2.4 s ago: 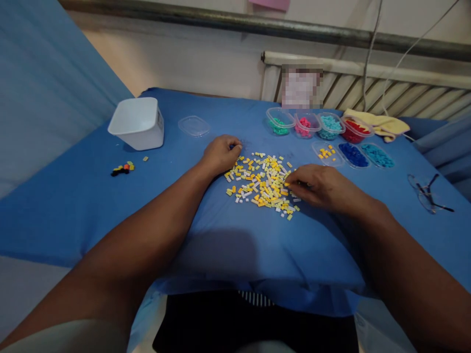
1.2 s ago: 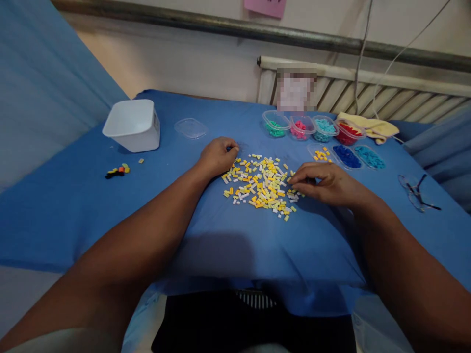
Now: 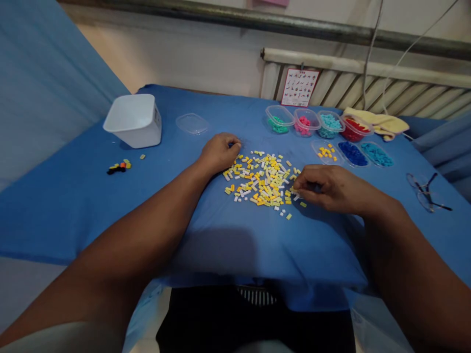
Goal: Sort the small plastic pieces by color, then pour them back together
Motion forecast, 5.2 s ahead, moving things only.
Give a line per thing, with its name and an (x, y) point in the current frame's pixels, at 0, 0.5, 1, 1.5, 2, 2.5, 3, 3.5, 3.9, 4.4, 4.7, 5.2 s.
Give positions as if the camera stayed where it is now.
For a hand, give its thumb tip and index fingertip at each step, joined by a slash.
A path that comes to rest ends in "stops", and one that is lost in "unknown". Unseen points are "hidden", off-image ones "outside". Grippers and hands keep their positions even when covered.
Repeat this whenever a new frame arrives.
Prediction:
right hand: (302, 193)/(297, 193) (291, 205)/(291, 211) (288, 208)/(288, 213) (290, 195)/(290, 199) (335, 147)/(335, 144) (295, 181)/(288, 182) (288, 196)/(288, 199) (289, 185)/(286, 187) (291, 186)/(289, 188) (284, 196)/(274, 194) (281, 193)/(273, 191) (272, 186)/(268, 188)

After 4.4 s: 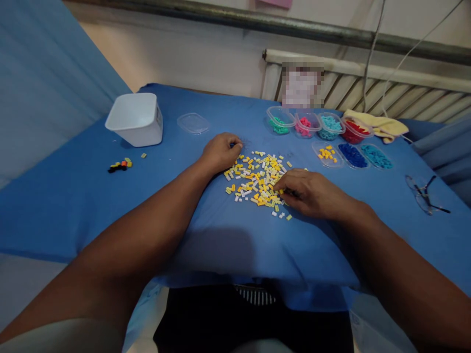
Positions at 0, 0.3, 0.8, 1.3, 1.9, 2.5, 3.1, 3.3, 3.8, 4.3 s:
right hand: (285, 196)/(275, 195) (282, 193)/(274, 191) (273, 186)/(269, 188) (275, 184)/(269, 184) (340, 150)/(339, 143) (307, 190)/(307, 189) (302, 183)/(302, 185) (300, 191)/(295, 191) (303, 186)/(301, 187) (292, 195)/(286, 202)

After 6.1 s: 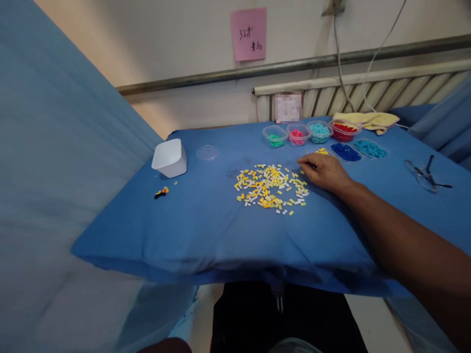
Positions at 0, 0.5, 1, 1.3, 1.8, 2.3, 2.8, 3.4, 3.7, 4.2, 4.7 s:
small yellow plastic piece: hidden hidden hidden hidden hidden hidden hidden (280, 174) (317, 150) hidden hidden
small yellow plastic piece: hidden hidden hidden hidden hidden hidden hidden hidden hidden (260, 197) (274, 172)
right hand: (302, 165)/(297, 164) (301, 164)/(296, 163) (300, 163)/(294, 162) (287, 175)/(281, 176) (279, 189)/(274, 192) (278, 191)/(274, 194) (279, 189)/(274, 191) (277, 179)/(274, 176) (316, 154)/(311, 150) (329, 154)/(327, 150) (277, 183)/(273, 170)

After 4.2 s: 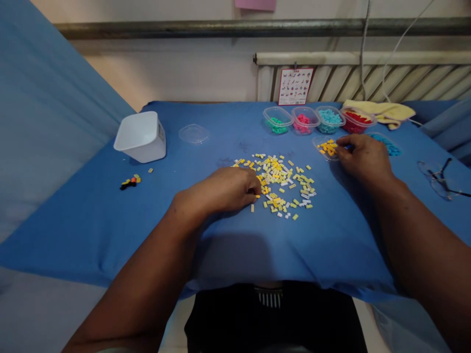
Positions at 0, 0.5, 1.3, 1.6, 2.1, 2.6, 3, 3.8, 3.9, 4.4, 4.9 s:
small yellow plastic piece: (258, 196) (279, 168) (285, 171) (325, 146) hidden hidden hidden hidden hidden hidden hidden
long yellow plastic piece: hidden hidden hidden hidden hidden hidden (280, 204) (287, 181) hidden hidden hidden
left hand: (252, 197)/(260, 201) (280, 169)/(277, 170) (287, 171)/(284, 174) (273, 155)/(271, 155) (263, 176)/(267, 176) (263, 192)/(267, 193) (259, 184)/(267, 184) (266, 191)/(266, 194) (268, 187)/(268, 190) (279, 183)/(277, 185) (288, 167)/(283, 177)
right hand: (338, 149)/(335, 144) (284, 182)/(279, 166) (290, 172)/(282, 172) (328, 150)/(322, 146) (333, 149)/(328, 145) (275, 210)/(273, 209) (284, 208)/(271, 206) (293, 183)/(284, 180) (308, 166)/(300, 161) (342, 134)/(337, 129) (283, 173)/(279, 172)

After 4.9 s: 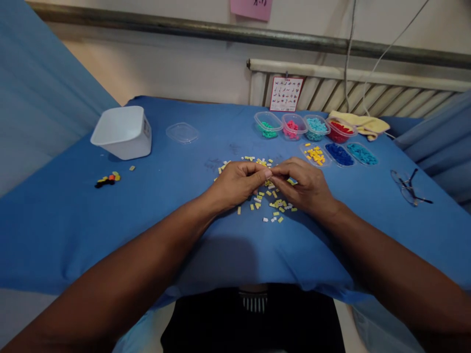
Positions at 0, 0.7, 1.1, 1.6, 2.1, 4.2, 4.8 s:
left hand: (275, 172)/(269, 181) (262, 157)/(261, 158) (261, 162)/(261, 161) (241, 148)/(242, 146) (247, 178)/(250, 176) (237, 193)/(236, 198) (242, 186)/(246, 185)
right hand: (270, 177)/(266, 176) (318, 153)/(318, 152) (320, 149)/(319, 147) (326, 151)/(321, 146) (291, 165)/(284, 162) (304, 157)/(299, 154) (307, 154)/(302, 149)

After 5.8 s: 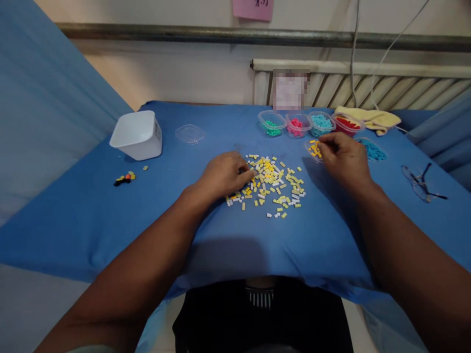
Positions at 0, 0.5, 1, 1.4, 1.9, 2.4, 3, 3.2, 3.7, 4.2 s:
small yellow plastic piece: hidden hidden (288, 156) (326, 142) hidden hidden hidden hidden hidden hidden
left hand: (255, 173)/(248, 177) (264, 172)/(257, 173) (263, 181)/(261, 182) (247, 194)/(249, 195) (245, 192)/(247, 196) (245, 193)/(246, 197) (275, 163)/(267, 164) (280, 166)/(270, 166) (263, 159)/(259, 160) (258, 185)/(263, 187)
right hand: (317, 147)/(315, 143) (314, 148)/(310, 142) (294, 160)/(289, 160) (328, 146)/(323, 141) (329, 144)/(325, 140) (310, 151)/(304, 150) (267, 178)/(268, 171) (274, 170)/(272, 170) (323, 142)/(322, 137) (273, 173)/(268, 172)

